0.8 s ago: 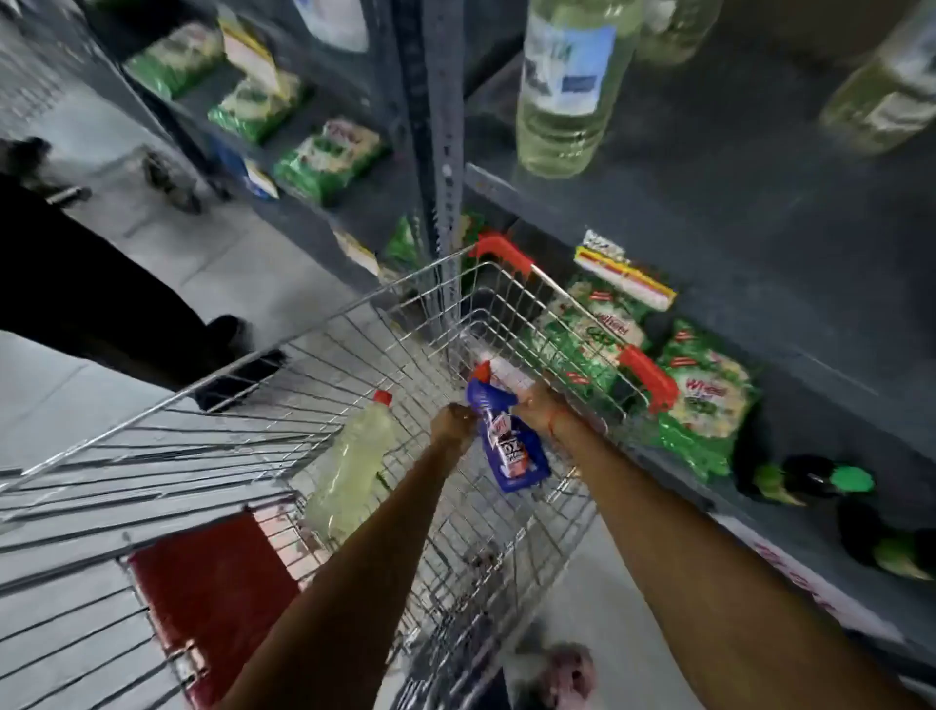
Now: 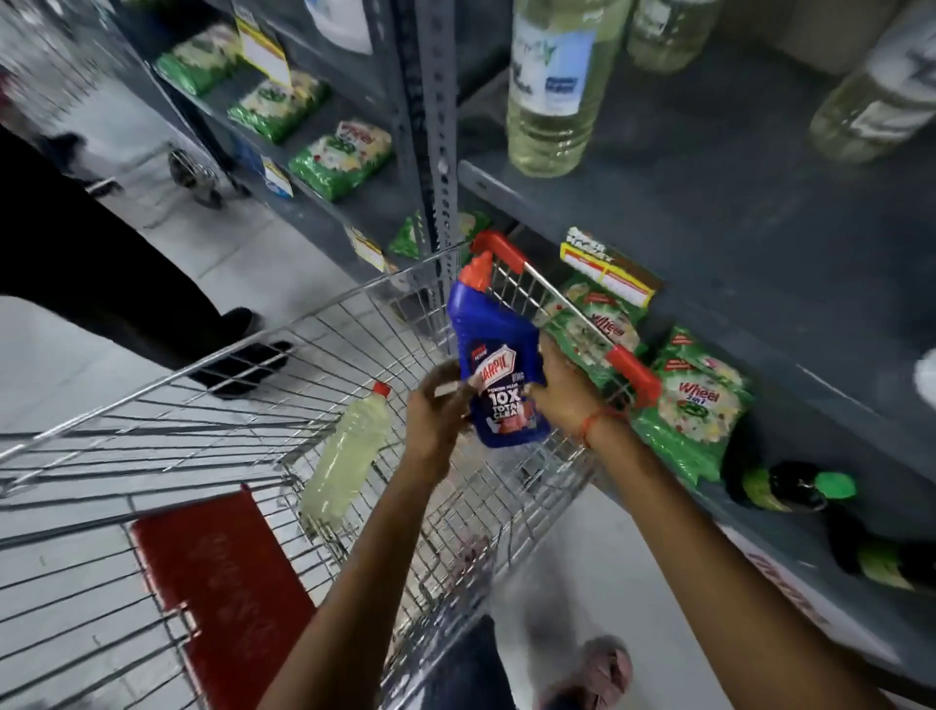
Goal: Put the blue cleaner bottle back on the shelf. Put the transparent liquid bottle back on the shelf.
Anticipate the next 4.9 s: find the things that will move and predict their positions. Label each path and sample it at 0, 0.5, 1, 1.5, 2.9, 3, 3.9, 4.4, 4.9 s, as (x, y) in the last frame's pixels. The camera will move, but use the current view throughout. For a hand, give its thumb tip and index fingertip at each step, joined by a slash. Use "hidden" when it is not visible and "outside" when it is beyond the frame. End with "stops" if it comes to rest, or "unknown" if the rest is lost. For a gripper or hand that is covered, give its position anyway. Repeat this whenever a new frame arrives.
blue Harpic cleaner bottle: (499, 362) outside outside outside stops
clear bottle of yellowish liquid with red cap: (347, 458) (347, 458) (347, 458) (347, 458) (347, 434) (352, 440) (385, 404) (706, 99) (874, 101)
left hand: (473, 381)/(469, 367) outside outside outside (362, 477)/(322, 464) (363, 486)/(325, 470) (386, 472)/(392, 432) (643, 294)/(601, 194) (797, 259)/(746, 170)
right hand: (525, 386)/(522, 333) outside outside outside (345, 441)/(368, 446) (342, 444)/(372, 449) (395, 409)/(400, 380) (720, 177)/(735, 99) (841, 185)/(890, 84)

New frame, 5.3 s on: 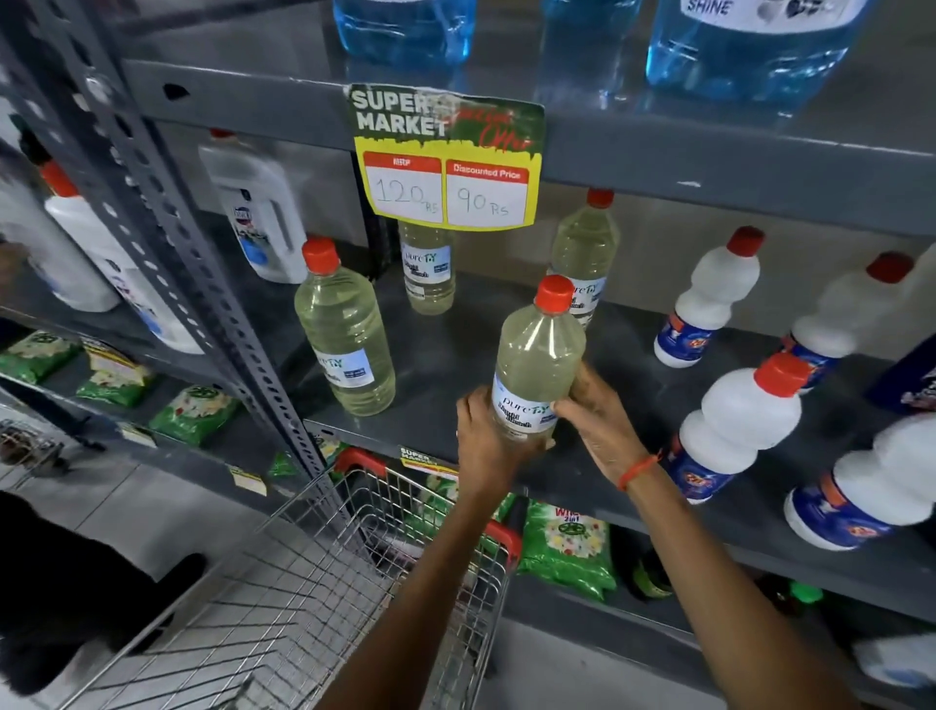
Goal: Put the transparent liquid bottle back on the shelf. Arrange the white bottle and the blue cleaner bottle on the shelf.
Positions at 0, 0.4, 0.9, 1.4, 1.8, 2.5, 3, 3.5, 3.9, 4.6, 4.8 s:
clear bottle of yellowish liquid with red cap: (535, 363) (539, 372) (557, 380) (560, 381) (561, 379) (544, 399) stops
white bottle with red cap: (731, 430) (731, 430) (731, 430) (731, 430) (731, 430) (731, 430) (717, 427) (703, 416) (710, 425) stops
white bottle with red cap: (869, 486) (869, 486) (869, 486) (869, 486) (869, 486) (869, 486) (879, 475) (858, 462) (884, 471) stops
left hand: (551, 445)/(495, 391) (533, 458)/(509, 407) (546, 465)/(521, 409) (417, 415)/(346, 389) (382, 405)/(340, 373) (483, 436)/(396, 387) (769, 511)/(673, 439) (738, 490)/(668, 436) (893, 530)/(801, 462) outside outside
right hand: (546, 409)/(544, 360) (541, 451)/(546, 399) (556, 460)/(563, 411) (513, 457)/(582, 401) (509, 447)/(565, 407) (566, 465)/(629, 427) (807, 528)/(924, 527) (802, 527)/(869, 508) outside outside outside

